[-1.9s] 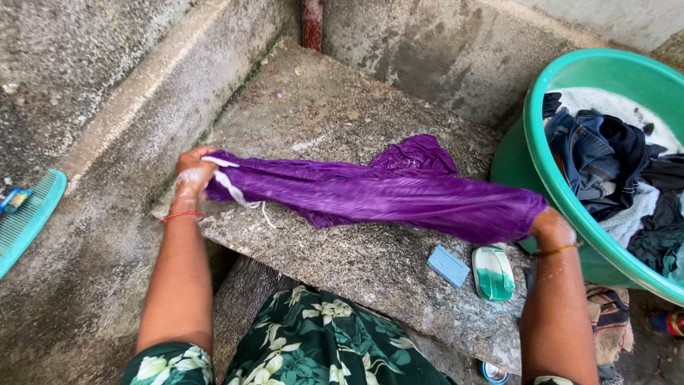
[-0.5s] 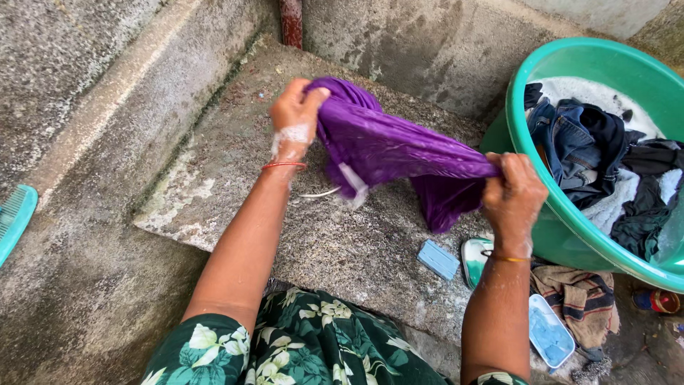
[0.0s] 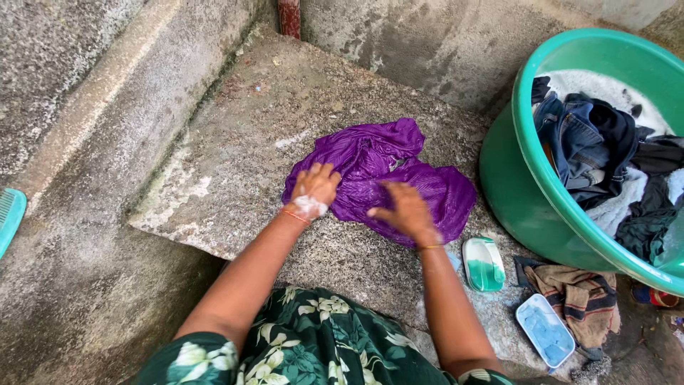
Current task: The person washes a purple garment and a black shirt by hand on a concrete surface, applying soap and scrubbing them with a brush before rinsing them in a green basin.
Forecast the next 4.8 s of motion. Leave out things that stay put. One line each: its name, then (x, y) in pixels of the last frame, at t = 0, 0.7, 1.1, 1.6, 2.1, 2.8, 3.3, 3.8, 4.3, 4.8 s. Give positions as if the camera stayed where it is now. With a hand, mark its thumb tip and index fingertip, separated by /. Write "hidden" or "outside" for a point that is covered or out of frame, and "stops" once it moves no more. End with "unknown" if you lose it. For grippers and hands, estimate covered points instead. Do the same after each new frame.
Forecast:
purple garment: (379, 176) (401, 185) (406, 181) (400, 183) (401, 183) (401, 181) (475, 85) (378, 155) (400, 156) (396, 167)
left hand: (329, 192)/(331, 177) (411, 187)/(416, 179) (393, 208)/(374, 201) (358, 147)/(360, 143) (381, 165)/(371, 167) (355, 176)/(362, 177) (383, 172)/(364, 115) (359, 132)/(370, 121) (338, 140)/(342, 136) (365, 153)/(370, 145)
right hand: (373, 214)/(383, 184) (357, 177)/(352, 180) (367, 141)/(359, 145) (366, 154)/(367, 158) (374, 168)/(396, 152) (379, 165)/(381, 142) (407, 88)/(433, 40) (340, 181)/(339, 150) (462, 114)/(440, 122) (471, 123)/(475, 126)

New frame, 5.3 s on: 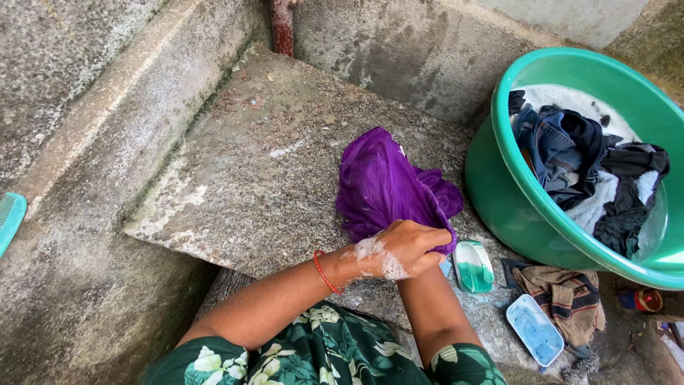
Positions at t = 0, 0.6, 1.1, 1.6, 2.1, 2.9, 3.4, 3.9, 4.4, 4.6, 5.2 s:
purple garment: (393, 190) (393, 180) (400, 194) (387, 171) (399, 194) (353, 154) (293, 185) (350, 71) (359, 167) (357, 164) (349, 177)
left hand: (442, 261)/(445, 245) (448, 251)/(440, 242) (417, 187)/(408, 190) (408, 164)/(390, 167) (393, 246)/(387, 202) (160, 90)/(159, 91) (85, 105)/(100, 131) (176, 103)/(196, 106) (299, 196)/(292, 176) (302, 203)/(295, 182) (297, 192)/(292, 171)
right hand: (366, 197)/(358, 190) (379, 184)/(373, 172) (381, 169)/(376, 153) (379, 147)/(375, 127) (354, 193)/(346, 170) (554, 121)/(547, 112) (349, 188)/(347, 176) (491, 59)/(488, 42) (312, 196)/(315, 172) (325, 185)/(329, 166) (373, 169)/(368, 155)

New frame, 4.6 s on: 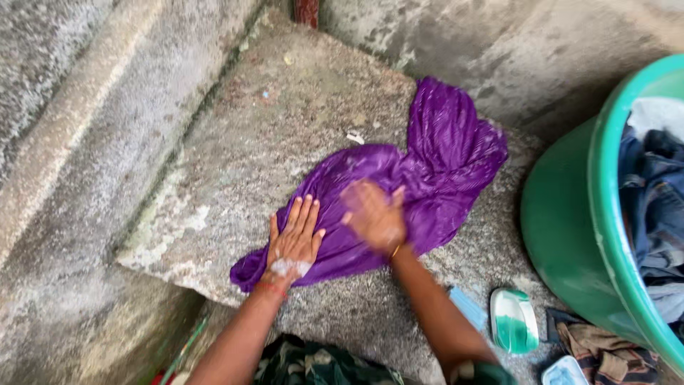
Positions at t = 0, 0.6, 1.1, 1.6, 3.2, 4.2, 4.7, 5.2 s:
purple garment: (395, 182) (382, 184) (399, 182) (400, 181) (382, 211) (380, 225) (384, 215) (375, 221)
left hand: (323, 229)/(315, 199) (317, 206)/(311, 178) (317, 204)/(310, 174) (406, 221)/(390, 186) (334, 301)/(320, 282) (334, 294)/(319, 267) (330, 295)/(317, 270) (330, 287)/(312, 258)
right hand: (352, 206)/(359, 180) (412, 167)/(407, 148) (462, 162)/(459, 145) (431, 187)/(431, 179) (405, 113)/(420, 97) (388, 137)/(396, 132) (424, 160)/(434, 137) (417, 189)/(425, 171)

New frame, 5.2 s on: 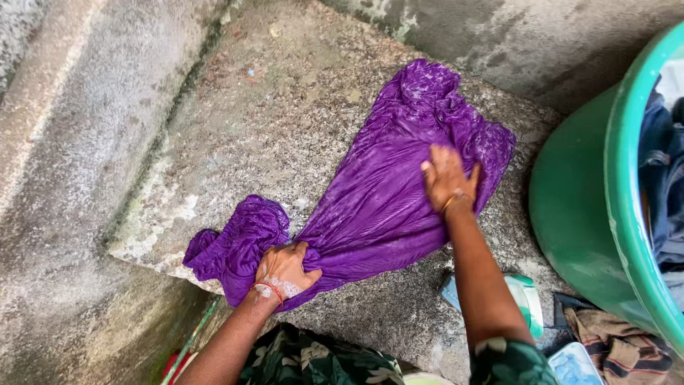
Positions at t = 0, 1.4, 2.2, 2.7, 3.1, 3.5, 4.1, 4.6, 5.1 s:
purple garment: (369, 203) (556, 29) (392, 177) (395, 171) (397, 174) (391, 208) (389, 215) stops
left hand: (319, 271)/(302, 240) (480, 71)/outside (334, 291)/(338, 284) (391, 239)/(342, 185) (397, 206)/(355, 159) (395, 208)/(354, 169) (389, 195)/(363, 148) (389, 205)/(376, 162) (393, 209)/(375, 168)
right hand: (416, 169)/(427, 148) (495, 302)/(491, 288) (397, 140)/(402, 131) (410, 112)/(410, 97) (394, 123)/(382, 116) (370, 157)/(380, 150) (376, 179)/(379, 168) (362, 216)/(373, 200) (377, 212)/(385, 193)

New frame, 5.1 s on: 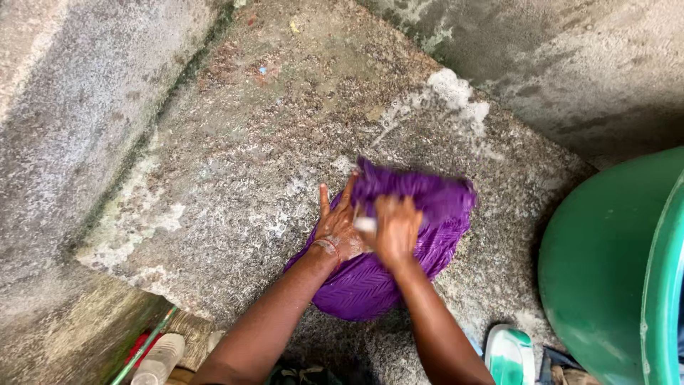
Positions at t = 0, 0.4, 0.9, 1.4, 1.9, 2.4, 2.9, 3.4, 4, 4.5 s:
purple garment: (385, 244) (396, 231) (400, 225) (402, 227) (397, 228) (384, 241) (428, 235) (403, 228) (410, 243) (407, 272)
left hand: (390, 240)/(376, 189) (393, 243)/(371, 183) (393, 240)/(370, 189) (392, 245)/(371, 195) (388, 243)/(365, 198) (369, 231)/(367, 199) (457, 226)/(445, 212) (396, 217)/(384, 176) (416, 215)/(412, 211) (497, 240)/(477, 207)
right hand: (370, 231)/(381, 214) (452, 131)/(470, 137) (456, 132)/(475, 142) (474, 159)/(490, 167) (420, 177)/(428, 191) (430, 286)/(432, 262) (453, 231)/(453, 213) (432, 216)/(446, 204) (431, 219)/(435, 200) (469, 218)/(466, 189)

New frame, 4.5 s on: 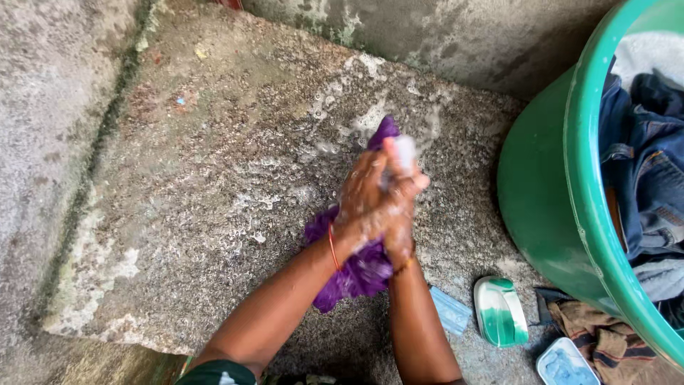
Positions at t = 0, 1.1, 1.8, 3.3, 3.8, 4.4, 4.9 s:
purple garment: (358, 246) (346, 287) (346, 257) outside (647, 206) (631, 203) (593, 150)
left hand: (417, 187)/(400, 165) (353, 349)/(347, 271) (344, 254)/(333, 233) (373, 217)/(357, 188) (345, 221)/(330, 192) (341, 220)/(327, 190) (339, 223)/(326, 194)
right hand: (396, 177)/(392, 154) (335, 335)/(362, 273) (339, 268)/(355, 231) outside (541, 159)/(535, 122) (580, 195)/(565, 136) (522, 133)/(524, 97)

